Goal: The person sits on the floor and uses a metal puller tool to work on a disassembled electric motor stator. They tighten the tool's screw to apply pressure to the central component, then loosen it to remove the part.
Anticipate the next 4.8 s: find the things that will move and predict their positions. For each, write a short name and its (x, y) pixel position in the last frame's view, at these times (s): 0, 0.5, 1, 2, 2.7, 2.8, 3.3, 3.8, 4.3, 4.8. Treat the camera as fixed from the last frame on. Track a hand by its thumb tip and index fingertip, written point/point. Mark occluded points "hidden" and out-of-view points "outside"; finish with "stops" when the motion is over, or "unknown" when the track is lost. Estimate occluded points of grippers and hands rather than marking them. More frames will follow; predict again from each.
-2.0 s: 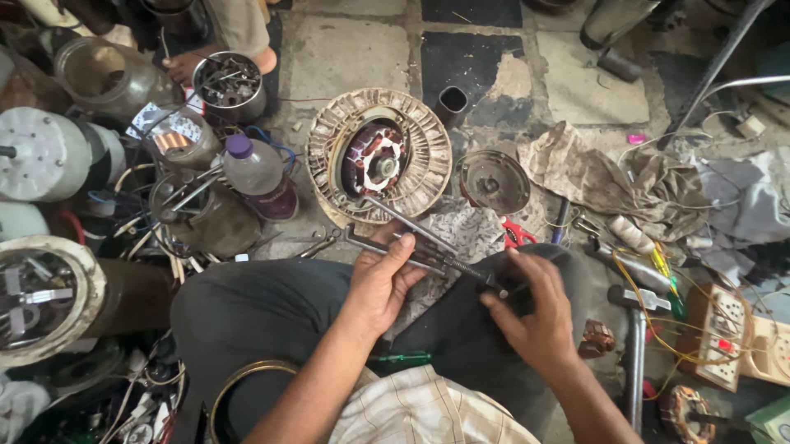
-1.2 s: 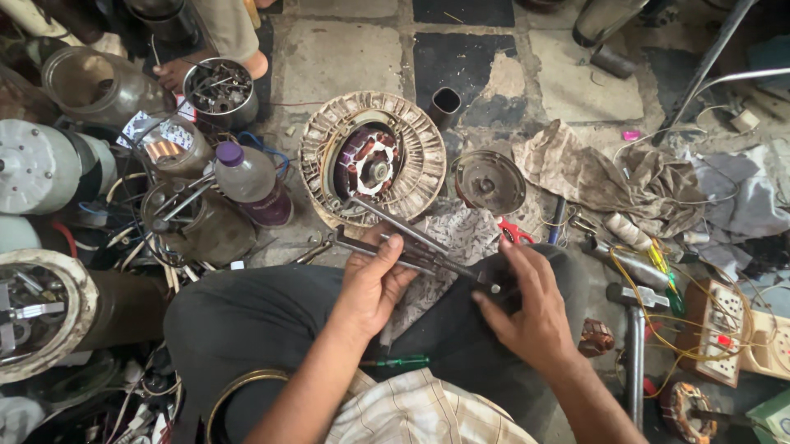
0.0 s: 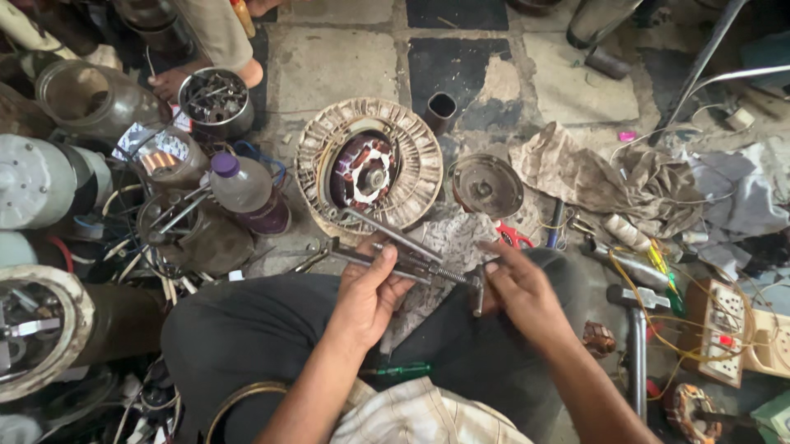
metal bearing puller with T-handle: (409, 257) (397, 250) (401, 251) (408, 252) (406, 250) (406, 250) (408, 253) (410, 255) (428, 243) (433, 243)
left hand: (388, 252)/(392, 234) (379, 248)/(380, 228) (384, 250)/(385, 230) (393, 246)/(395, 226) (392, 245)/(393, 225) (391, 246)/(392, 226) (395, 246)/(395, 231) (396, 250)/(397, 235) (416, 232)/(419, 225) (422, 236)/(424, 221)
right hand: (486, 265)/(475, 245) (488, 255)/(471, 222) (492, 273)/(494, 240) (493, 277)/(508, 249) (487, 279)/(502, 233) (478, 293)/(488, 259) (468, 291)/(479, 248) (480, 276)/(488, 235) (507, 268)/(518, 222) (534, 222)/(526, 197)

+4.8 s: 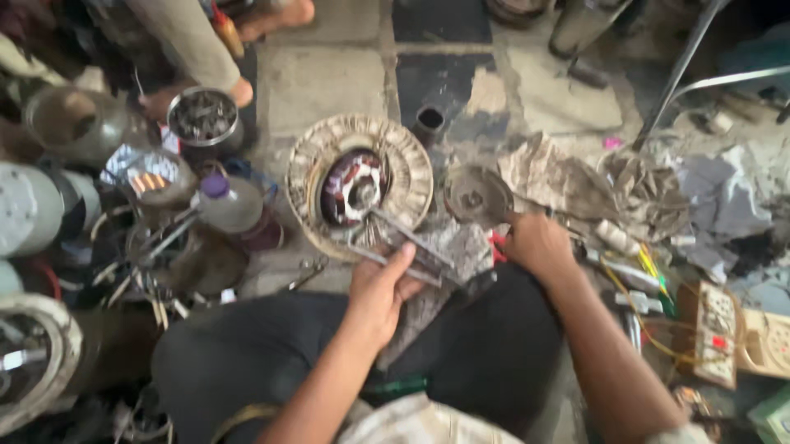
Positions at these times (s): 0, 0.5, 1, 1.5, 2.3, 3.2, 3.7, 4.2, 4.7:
metal bearing puller with T-handle: (420, 255) (420, 252) (421, 247) (420, 246) (410, 226) (414, 226) (409, 227) (403, 226) (402, 223)
left hand: (408, 249)/(410, 234) (411, 249)/(411, 229) (410, 245)/(413, 222) (414, 244)/(419, 225) (402, 216)/(411, 205) (400, 211)/(410, 205) (392, 210)/(405, 207) (386, 208)/(398, 204) (389, 207)/(398, 203)
right hand: (519, 230)/(510, 206) (476, 292)/(469, 264) (481, 296)/(485, 276) (496, 283)/(505, 250) (467, 253)/(460, 233) (469, 243)/(464, 221) (455, 251)/(455, 218) (450, 246)/(452, 215) (460, 251)/(477, 202)

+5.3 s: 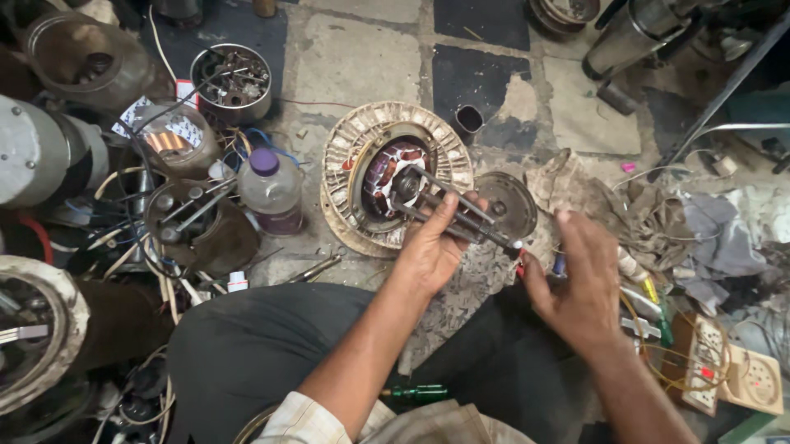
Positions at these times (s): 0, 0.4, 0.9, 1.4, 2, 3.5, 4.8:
right hand: (531, 251)/(566, 201) (516, 256)/(552, 211) (539, 243)/(585, 186) (543, 243)/(572, 196) (515, 257)/(537, 213) (515, 249)/(536, 213) (500, 253)/(525, 213)

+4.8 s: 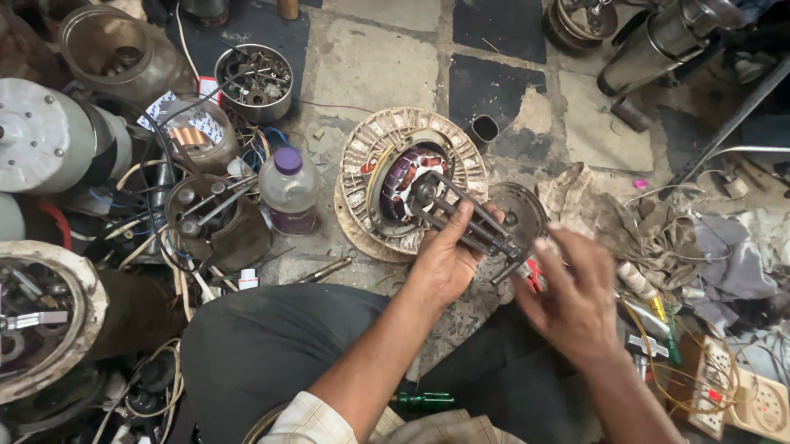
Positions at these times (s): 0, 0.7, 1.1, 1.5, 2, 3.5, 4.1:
left hand: (465, 207)/(476, 203) (466, 205)/(477, 200) (467, 205)/(477, 202) (466, 206)/(474, 201) (470, 205)/(477, 198) (462, 204)/(478, 192) (453, 178)/(456, 182)
right hand: (520, 267)/(550, 230) (529, 277)/(556, 229) (536, 256)/(569, 209) (536, 254)/(566, 209) (516, 274)/(569, 216) (508, 251)/(521, 218) (506, 251)/(500, 222)

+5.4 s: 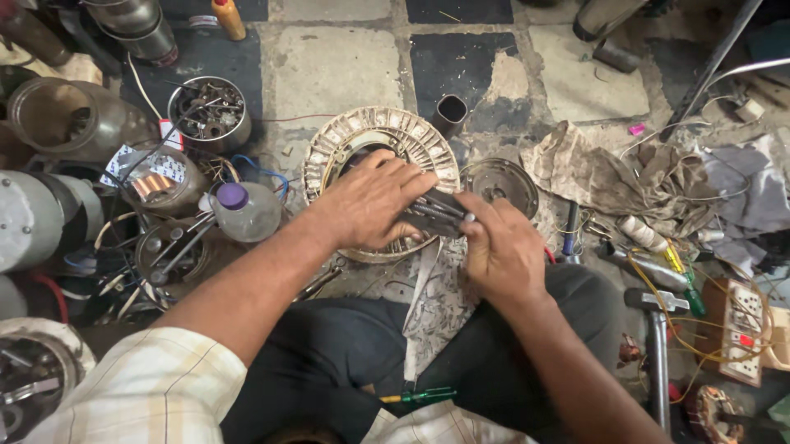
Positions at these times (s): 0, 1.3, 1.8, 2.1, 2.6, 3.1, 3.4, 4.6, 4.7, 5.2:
metal bearing puller with T-handle: (436, 212) (432, 205) (425, 203) (427, 206) (440, 195) (452, 200) (451, 198) (429, 201) stops
purple motor stator with copper windings: (365, 160) (362, 195) (360, 195) (364, 188) (364, 188) (364, 188) (364, 188) (364, 188) (364, 194) (365, 196)
left hand: (416, 237)/(432, 176) (349, 210)/(324, 169) (346, 203)/(320, 163) (396, 243)/(396, 175) (430, 168)/(428, 177) (438, 168)/(437, 170) (437, 172)/(436, 175) (300, 186)/(291, 158) (326, 204)/(317, 170) (336, 211)/(328, 165)
right hand: (464, 218)/(461, 194) (481, 212)/(475, 192) (475, 212)/(468, 190) (478, 217)/(469, 193) (466, 188)/(450, 170) (493, 189)/(467, 168) (493, 182)/(468, 166) (493, 176)/(456, 191) stops

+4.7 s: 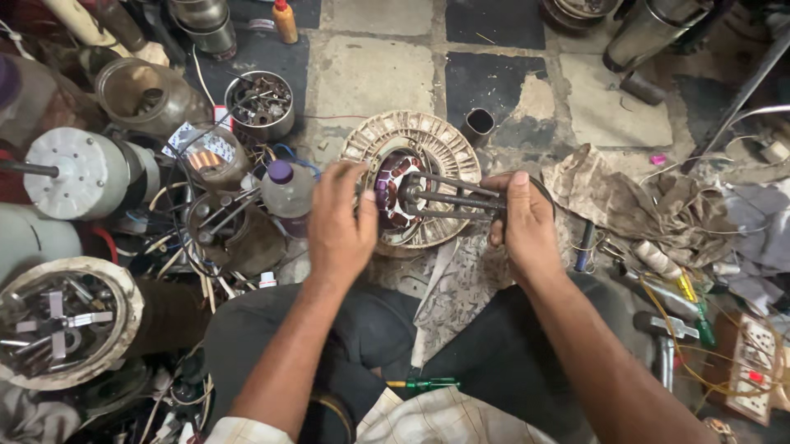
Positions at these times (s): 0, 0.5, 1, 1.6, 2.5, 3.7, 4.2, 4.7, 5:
left hand: (368, 194)/(362, 163) (375, 202)/(372, 160) (375, 205)/(373, 162) (451, 176)/(446, 182) (457, 190)/(455, 192) (462, 188)/(458, 186) (431, 172)/(437, 149) (380, 206)/(379, 161) (372, 200)/(376, 161)
right hand: (523, 176)/(487, 189) (519, 176)/(490, 186) (523, 175)/(492, 179) (465, 232)/(467, 175) (467, 200)/(468, 166) (487, 209)/(484, 169) (498, 206)/(490, 185) stops

